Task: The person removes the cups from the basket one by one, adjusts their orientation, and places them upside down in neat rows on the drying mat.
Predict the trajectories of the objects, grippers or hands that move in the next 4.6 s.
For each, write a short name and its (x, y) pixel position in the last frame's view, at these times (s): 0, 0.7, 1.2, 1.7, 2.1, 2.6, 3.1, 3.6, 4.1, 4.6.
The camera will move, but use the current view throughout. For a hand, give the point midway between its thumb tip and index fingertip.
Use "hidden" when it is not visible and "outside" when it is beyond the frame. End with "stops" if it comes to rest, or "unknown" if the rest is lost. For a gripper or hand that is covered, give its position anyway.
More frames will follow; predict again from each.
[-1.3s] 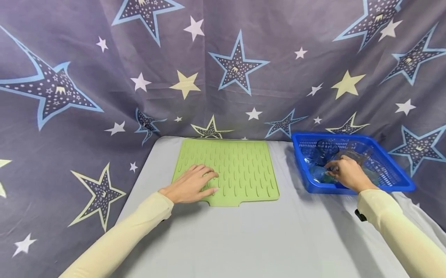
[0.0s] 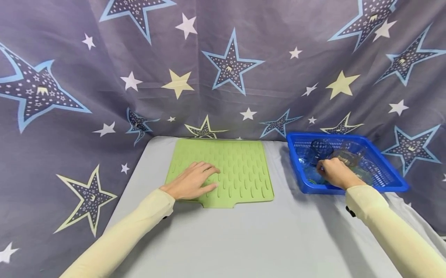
light green transparent cup: (314, 174) (318, 172) (320, 172) (320, 167) (317, 162) (311, 158) (302, 159) (285, 159) (276, 159) (270, 161)
left hand: (214, 178) (258, 183) (265, 184) (263, 182) (261, 179) (262, 175) (262, 161) (257, 155) stops
right hand: (310, 170) (318, 165) (321, 167) (323, 161) (320, 157) (315, 153) (307, 155) (291, 155) (281, 156) (276, 157)

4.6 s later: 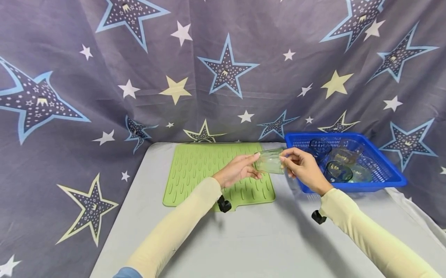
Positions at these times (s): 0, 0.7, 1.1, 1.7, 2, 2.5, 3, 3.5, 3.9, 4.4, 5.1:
light green transparent cup: (269, 161) (238, 153) (213, 149) (184, 151) (179, 151) (177, 148) (182, 148) stops
left hand: (256, 158) (226, 144) (206, 141) (178, 141) (173, 142) (172, 143) (177, 140) (180, 138) (181, 139) (180, 137) (222, 148)
right hand: (275, 157) (279, 168) (282, 170) (292, 173) (295, 174) (298, 181) (299, 182) (299, 182) (299, 182) (298, 182) (310, 173)

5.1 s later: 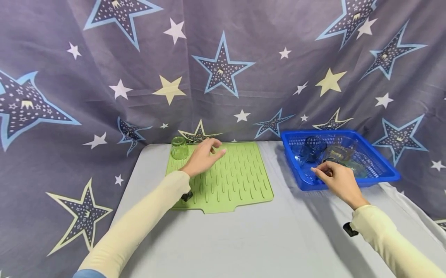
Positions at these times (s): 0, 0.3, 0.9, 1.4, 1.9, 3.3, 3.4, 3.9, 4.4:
dark gray transparent cup: (332, 168) (332, 168) (332, 168) (333, 169) (334, 168) (326, 160) (324, 160) (309, 160) (295, 165)
left hand: (219, 148) (238, 158) (257, 176) (260, 182) (260, 182) (250, 170) (251, 170) (252, 170) (255, 169)
right hand: (307, 171) (325, 165) (338, 166) (338, 170) (339, 169) (332, 159) (330, 158) (316, 159) (301, 163)

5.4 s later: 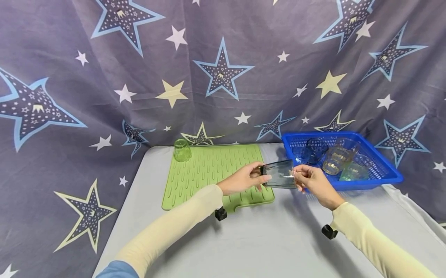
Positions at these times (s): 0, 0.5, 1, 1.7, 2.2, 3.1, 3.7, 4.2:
dark gray transparent cup: (279, 174) (265, 169) (240, 160) (205, 162) (183, 164) (179, 163) stops
left hand: (264, 171) (252, 163) (230, 153) (198, 153) (177, 155) (174, 156) (175, 155) (179, 151)
right hand: (284, 173) (289, 175) (296, 177) (297, 181) (298, 182) (298, 182) (298, 182) (299, 178)

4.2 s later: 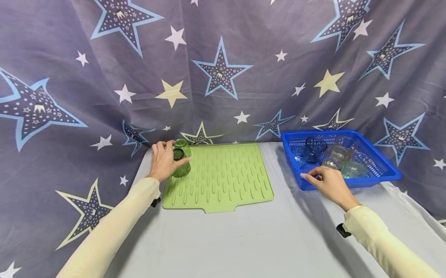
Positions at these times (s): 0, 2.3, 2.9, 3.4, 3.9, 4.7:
light green transparent cup: (355, 170) hidden (352, 164) (338, 160) (317, 162) (280, 173)
left hand: (178, 150) (244, 180) (240, 179) (239, 178) (241, 176) (252, 179)

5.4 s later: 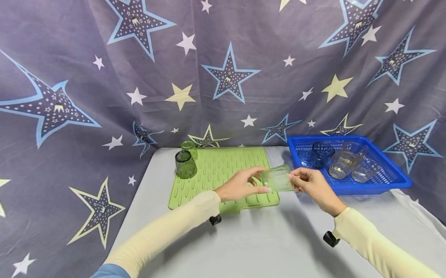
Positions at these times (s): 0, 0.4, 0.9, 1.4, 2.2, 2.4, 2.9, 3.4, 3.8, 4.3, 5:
light green transparent cup: (277, 179) (264, 171) (235, 157) (212, 148) (208, 147) (209, 147) (209, 147) (209, 147) (210, 147) (211, 148) (208, 150)
left hand: (263, 179) (251, 168) (228, 155) (208, 144) (204, 140) (204, 141) (205, 143) (205, 140) (205, 139) (208, 141) (241, 162)
right hand: (281, 176) (289, 177) (301, 178) (303, 183) (305, 184) (305, 184) (304, 183) (304, 183) (304, 184) (304, 179) (327, 169)

